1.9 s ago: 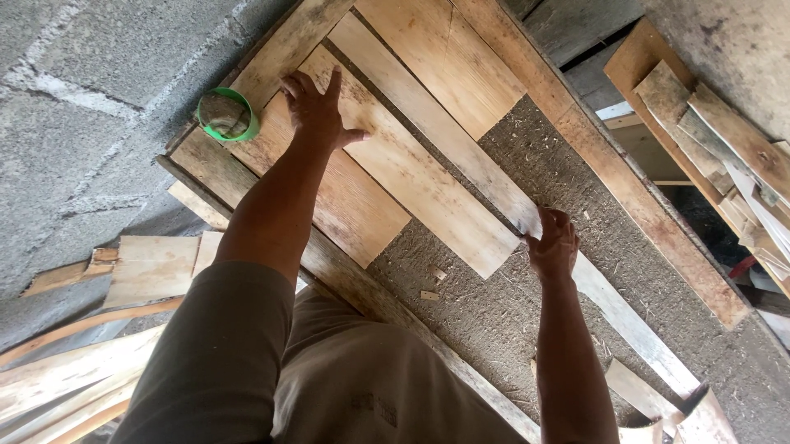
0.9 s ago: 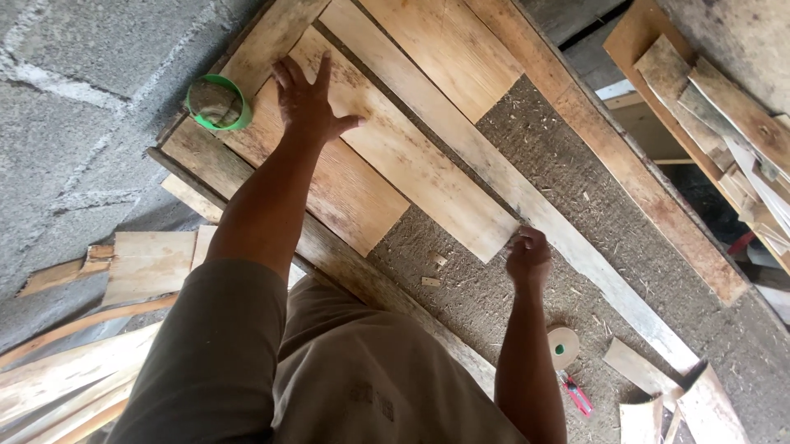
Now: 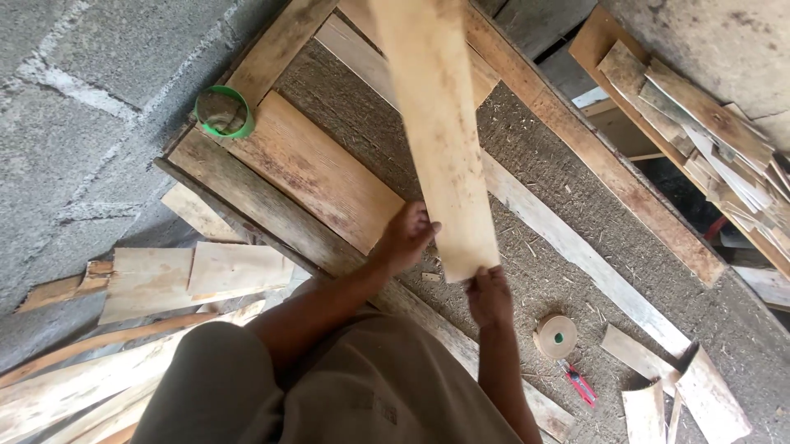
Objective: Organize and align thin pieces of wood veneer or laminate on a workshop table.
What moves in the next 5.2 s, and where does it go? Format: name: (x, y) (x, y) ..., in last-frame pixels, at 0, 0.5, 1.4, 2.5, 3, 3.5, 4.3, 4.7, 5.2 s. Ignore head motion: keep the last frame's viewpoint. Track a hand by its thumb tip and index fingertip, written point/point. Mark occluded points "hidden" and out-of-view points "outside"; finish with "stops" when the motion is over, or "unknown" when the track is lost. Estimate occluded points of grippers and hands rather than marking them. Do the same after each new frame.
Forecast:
wide mottled veneer strip: (438, 123) (545, 168) (438, 180) (412, 161) (415, 158) (415, 154) (412, 154) (419, 152) (423, 154)
left hand: (441, 223)/(431, 208) (421, 164)/(423, 168) (353, 144)/(348, 134) (358, 156)/(347, 126) (359, 156)/(349, 125) (361, 155)/(351, 123) (389, 156)/(378, 121) (469, 199)/(463, 158) (467, 208)/(465, 163)
right hand: (484, 266)/(482, 260) (534, 274)/(556, 268) (533, 278)/(532, 274) (511, 249)/(511, 250) (512, 247)/(510, 248) (513, 244)/(523, 243) (526, 256)/(526, 251) (523, 265)/(527, 262) (538, 325)/(546, 321)

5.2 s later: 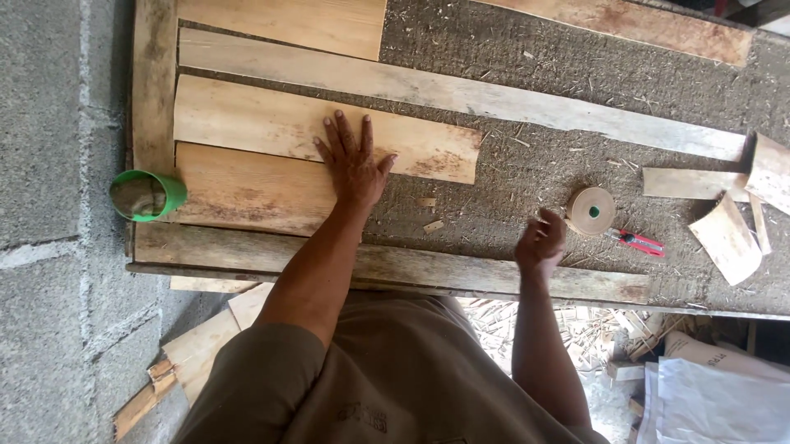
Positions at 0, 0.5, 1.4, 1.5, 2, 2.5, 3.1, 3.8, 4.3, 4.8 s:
red utility knife: (637, 242) (637, 242) (634, 246) (630, 246) (655, 252) (530, 218) (512, 210) (513, 206) (515, 209) (523, 212)
left hand: (396, 155)/(365, 114) (403, 161)/(370, 113) (406, 167)/(371, 116) (403, 164)/(368, 114) (403, 163)/(369, 113) (401, 168)/(367, 116) (398, 162)/(358, 120) (347, 154)/(313, 124) (390, 183)/(374, 137) (376, 165)/(388, 145)
right hand: (535, 218)/(540, 210) (611, 259)/(630, 239) (631, 252)/(633, 239) (636, 254)/(635, 240) (654, 252)/(659, 253) (529, 225)/(528, 214) (510, 213)/(511, 204) (511, 214)/(514, 202) (509, 217)/(520, 201) (515, 217)/(541, 200)

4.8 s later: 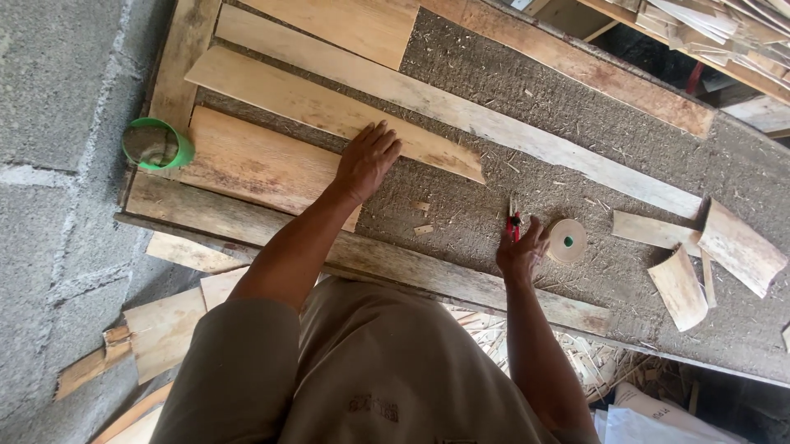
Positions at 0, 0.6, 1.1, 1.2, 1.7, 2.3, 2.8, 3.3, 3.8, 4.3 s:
wide mottled veneer strip: (336, 113) (383, 131) (382, 137) (379, 138) (376, 138) (371, 135) (372, 141) (367, 138) (371, 145) (367, 136)
red utility knife: (515, 224) (533, 188) stops
left hand: (383, 156)/(397, 139) (438, 135)/(444, 124) (466, 161)/(455, 122) (466, 160)/(454, 126) (458, 157)/(455, 130) (458, 157)/(455, 128) (467, 168)/(455, 140) stops
right hand: (506, 231)/(533, 218) (496, 194)/(500, 188) (485, 196)/(491, 178) (481, 198)/(486, 184) (481, 200)/(484, 186) (481, 202)/(478, 188) (477, 202)/(479, 189) (480, 202)/(477, 188) (465, 213)/(460, 217) (471, 211)/(469, 207)

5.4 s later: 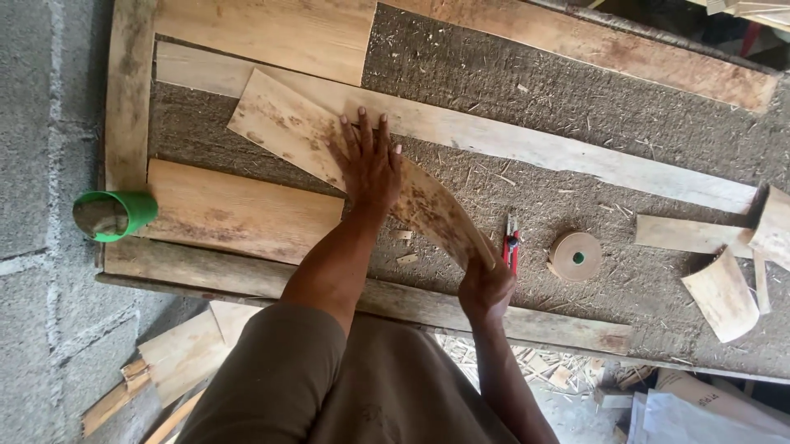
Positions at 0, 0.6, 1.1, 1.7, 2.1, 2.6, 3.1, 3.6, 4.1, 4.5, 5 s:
wide mottled veneer strip: (367, 165) (381, 173) (370, 214) (370, 190) (368, 191) (364, 181) (363, 181) (360, 181) (363, 171) (356, 174) (371, 177)
left hand: (397, 147)/(381, 113) (399, 145)/(375, 112) (299, 171)/(238, 193) (309, 184)/(281, 187) (381, 192)/(337, 167) (448, 199)/(434, 162) (448, 198)/(436, 161) (440, 188)/(421, 155) (418, 184)/(389, 152) (351, 172)/(322, 146) (248, 162)/(224, 147)
right hand: (479, 250)/(478, 235) (491, 241)/(488, 240) (502, 278)/(508, 275) (535, 252)/(542, 221) (497, 227)/(494, 219) (493, 221)/(498, 219) (496, 224)/(501, 233) (505, 235)/(516, 213) (465, 234)/(496, 200) (504, 232)/(515, 220) (500, 233)/(510, 222)

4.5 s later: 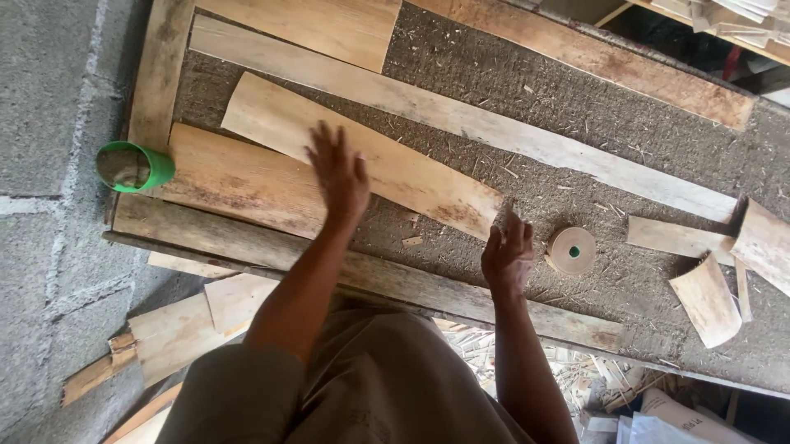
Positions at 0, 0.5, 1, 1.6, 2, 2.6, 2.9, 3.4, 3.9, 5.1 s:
wide mottled veneer strip: (364, 158) (378, 163) (340, 141) (335, 138) (332, 140) (328, 137) (328, 137) (327, 135) (326, 134) (317, 144)
long narrow pale veneer strip: (467, 120) (467, 120) (467, 120) (467, 120) (467, 120) (467, 120) (467, 120) (467, 120) (467, 120) (445, 125)
left hand: (363, 149)/(340, 121) (264, 132)/(244, 114) (245, 124)/(206, 104) (269, 147)/(226, 136) stops
right hand: (497, 227)/(508, 217) (491, 233)/(502, 225) (470, 204)/(480, 194) (471, 196)/(479, 189) (469, 198)/(476, 189) (465, 198)/(473, 189) (465, 199)/(471, 190) (465, 197)/(471, 188) (465, 192)/(470, 184) (484, 152)/(477, 113)

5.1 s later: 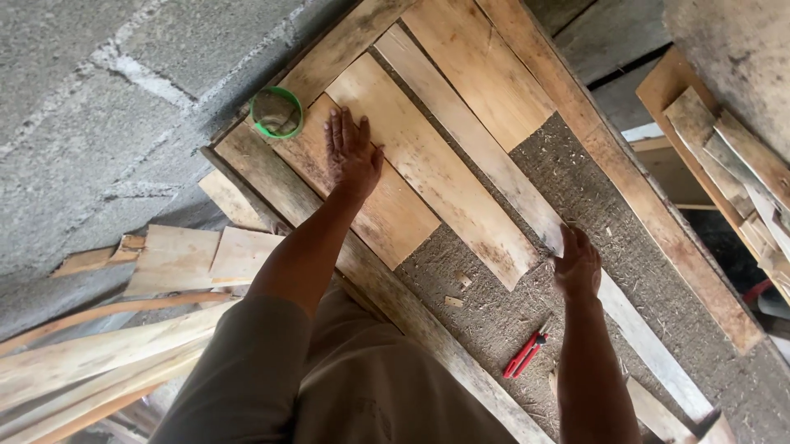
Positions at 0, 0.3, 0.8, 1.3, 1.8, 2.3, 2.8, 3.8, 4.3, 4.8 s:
long narrow pale veneer strip: (543, 220) (536, 227) (550, 249) (543, 257) stops
short wide pale veneer sheets: (204, 259) (204, 259) (204, 259) (204, 259) (204, 259) (204, 259) (204, 259) (214, 253) (239, 292) (258, 403)
left hand: (382, 146)/(363, 115) (380, 145)/(358, 113) (379, 152)/(352, 116) (394, 191)/(366, 155) (343, 299)/(327, 279) (244, 336)/(235, 337) (241, 294)/(231, 299) (233, 268)/(221, 287) (245, 306)/(240, 305) (236, 394)/(228, 388)
right hand: (548, 255)/(563, 222) (562, 260)/(565, 231) (577, 284)/(592, 244) (586, 282)/(601, 271) (482, 285)/(486, 270) (374, 317)/(374, 300) (359, 300)/(355, 289) (385, 285)/(382, 283) (385, 299)/(376, 292) (326, 382)/(333, 331)

